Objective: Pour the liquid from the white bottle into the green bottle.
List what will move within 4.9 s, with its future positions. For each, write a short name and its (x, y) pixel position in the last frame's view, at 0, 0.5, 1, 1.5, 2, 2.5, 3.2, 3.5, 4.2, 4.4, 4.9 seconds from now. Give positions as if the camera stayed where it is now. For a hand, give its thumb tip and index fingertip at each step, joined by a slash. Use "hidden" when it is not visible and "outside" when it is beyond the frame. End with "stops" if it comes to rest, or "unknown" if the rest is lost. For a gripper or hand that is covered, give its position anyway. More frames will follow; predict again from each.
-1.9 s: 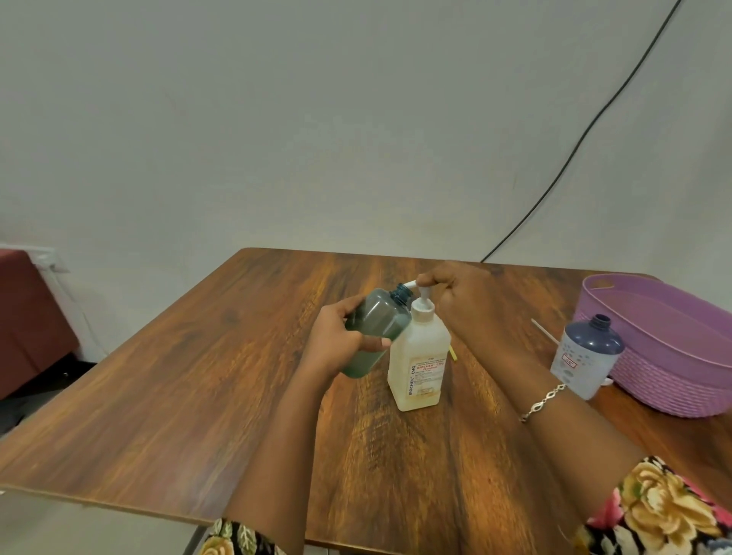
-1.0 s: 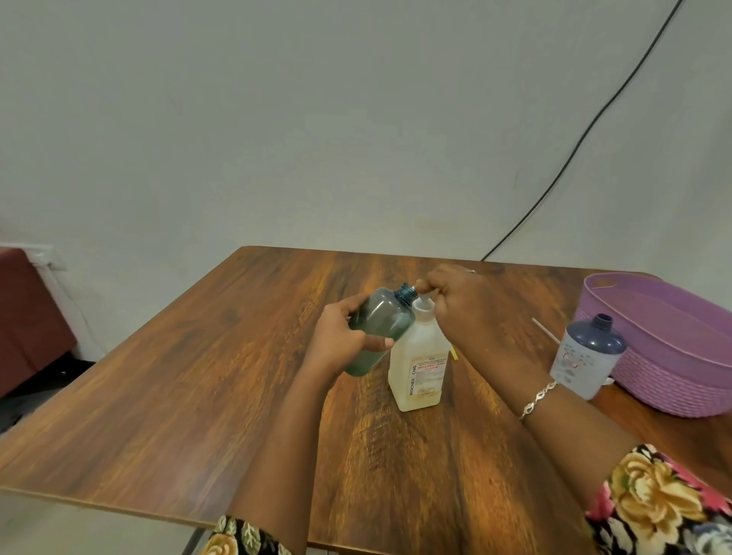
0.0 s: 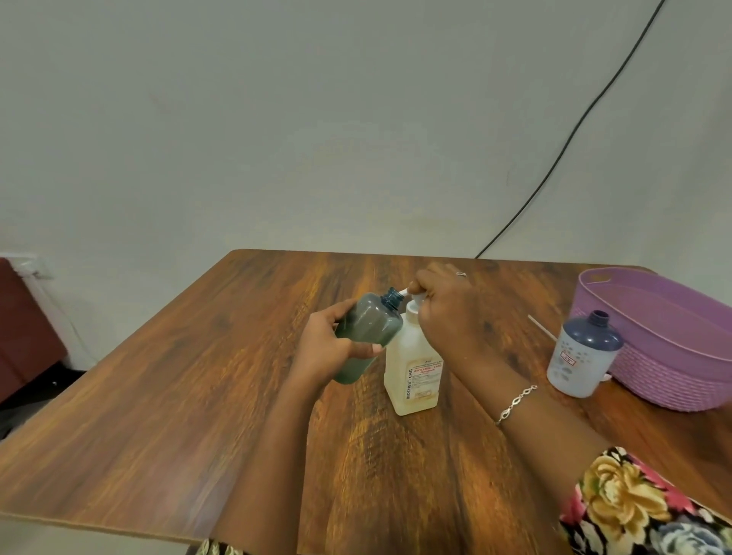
right hand: (427, 296)/(413, 300) (427, 289)/(411, 296) (428, 290)/(411, 297) (428, 288)/(412, 297) (429, 288)/(414, 296) (430, 289)/(415, 295) (433, 283)/(412, 288) (432, 289)/(415, 294) (429, 285)/(412, 289) (429, 288)/(413, 290) (434, 290)/(416, 290)

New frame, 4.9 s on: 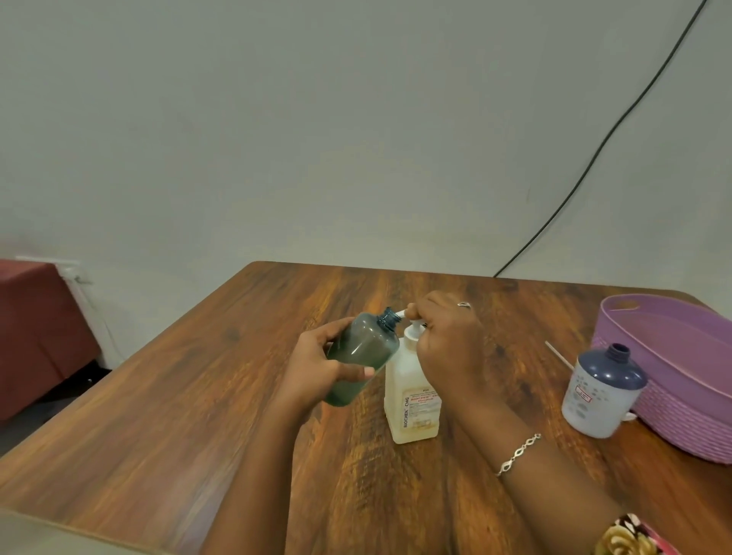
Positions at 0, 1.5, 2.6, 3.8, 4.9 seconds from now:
right hand: (429, 319)/(410, 319) (422, 303)/(404, 309) (424, 317)/(406, 319) (425, 322)/(405, 316) (423, 309)/(406, 314)

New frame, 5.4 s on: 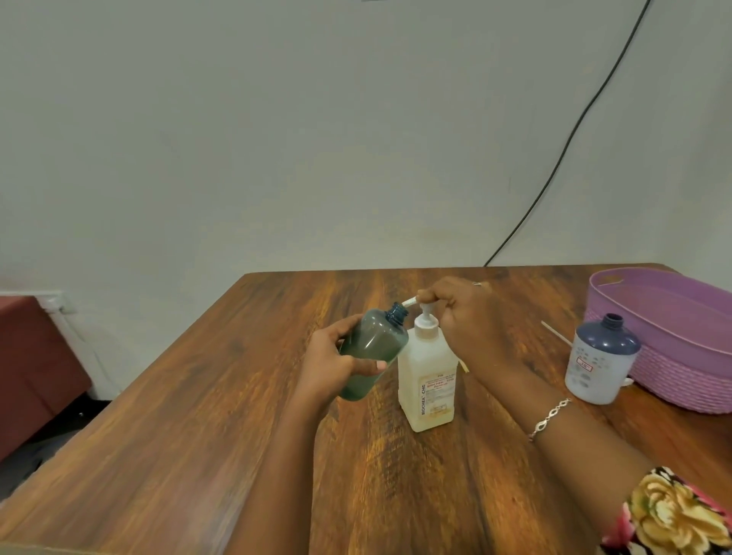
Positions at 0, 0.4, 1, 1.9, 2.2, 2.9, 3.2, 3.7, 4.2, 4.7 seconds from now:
right hand: (430, 296)/(415, 300) (434, 305)/(415, 311) (434, 296)/(418, 301) (436, 301)/(418, 304) (435, 308)/(420, 293) (443, 314)/(417, 296) (442, 326)/(416, 304) (441, 323)/(416, 311) (443, 330)/(415, 310) (445, 334)/(416, 309)

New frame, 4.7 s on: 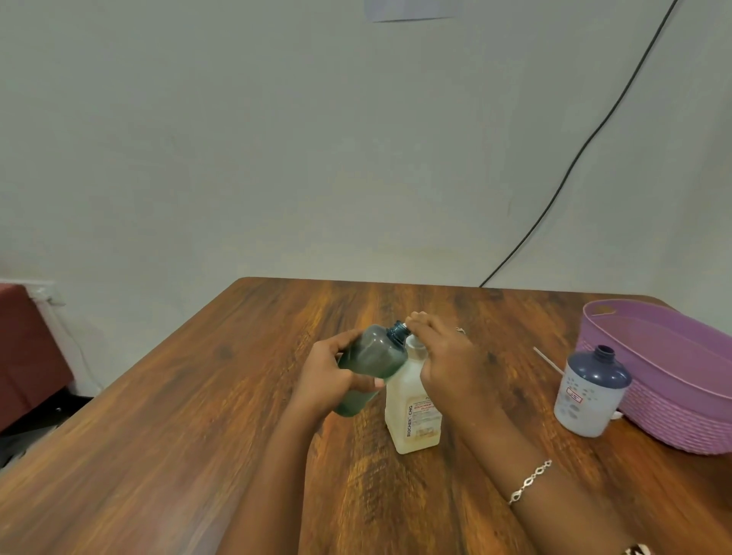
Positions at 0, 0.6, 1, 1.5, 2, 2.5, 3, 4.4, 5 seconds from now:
right hand: (436, 355)/(409, 327) (441, 351)/(411, 323) (441, 339)/(411, 314) (438, 336)/(410, 312) (433, 336)/(412, 310) (430, 331)/(410, 314) (427, 320)/(408, 313) (431, 332)/(410, 313) (425, 337)/(404, 318)

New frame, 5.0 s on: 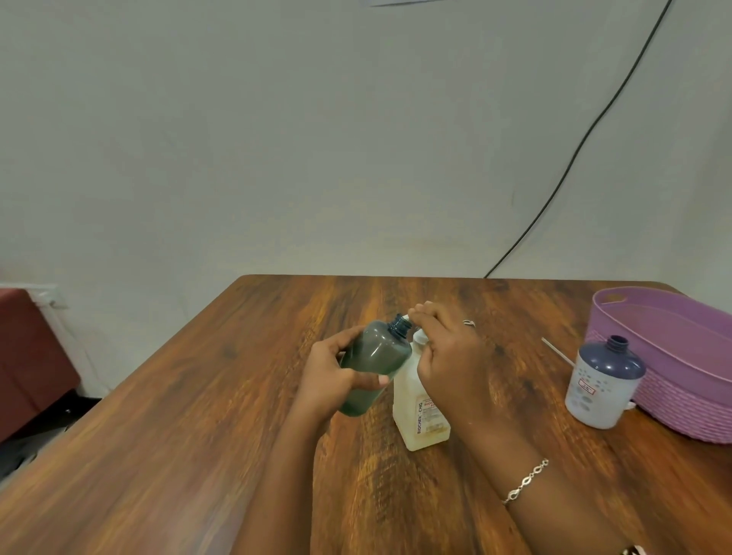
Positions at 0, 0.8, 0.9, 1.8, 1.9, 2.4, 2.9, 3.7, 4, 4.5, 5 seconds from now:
left hand: (391, 382)/(378, 326) (391, 383)/(376, 329) (391, 381)/(377, 326) (392, 390)/(378, 332) (394, 391)/(380, 333) (393, 394)/(376, 336) (391, 396)/(375, 339) (392, 396)/(373, 337) (394, 394)/(374, 334) (396, 392)/(375, 334) (395, 395)/(366, 336)

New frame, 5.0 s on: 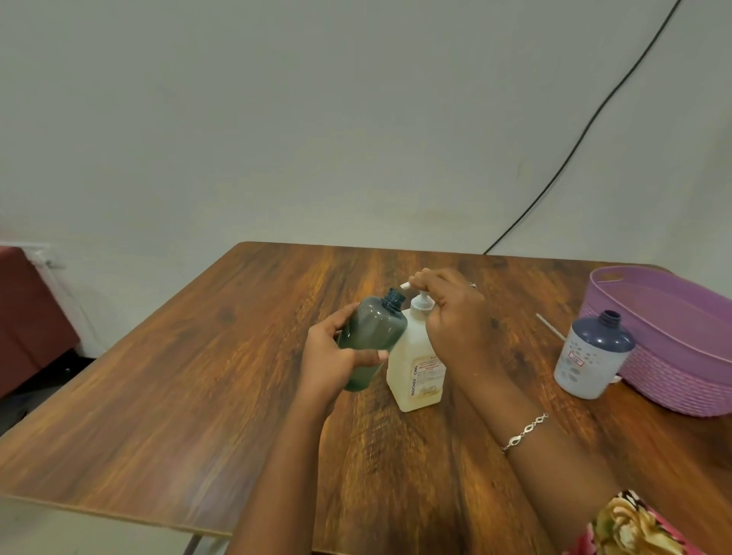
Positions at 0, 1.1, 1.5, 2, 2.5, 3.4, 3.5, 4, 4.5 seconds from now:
right hand: (437, 294)/(411, 282) (432, 284)/(410, 283) (431, 291)/(408, 286) (431, 292)/(408, 284) (429, 284)/(408, 281) stops

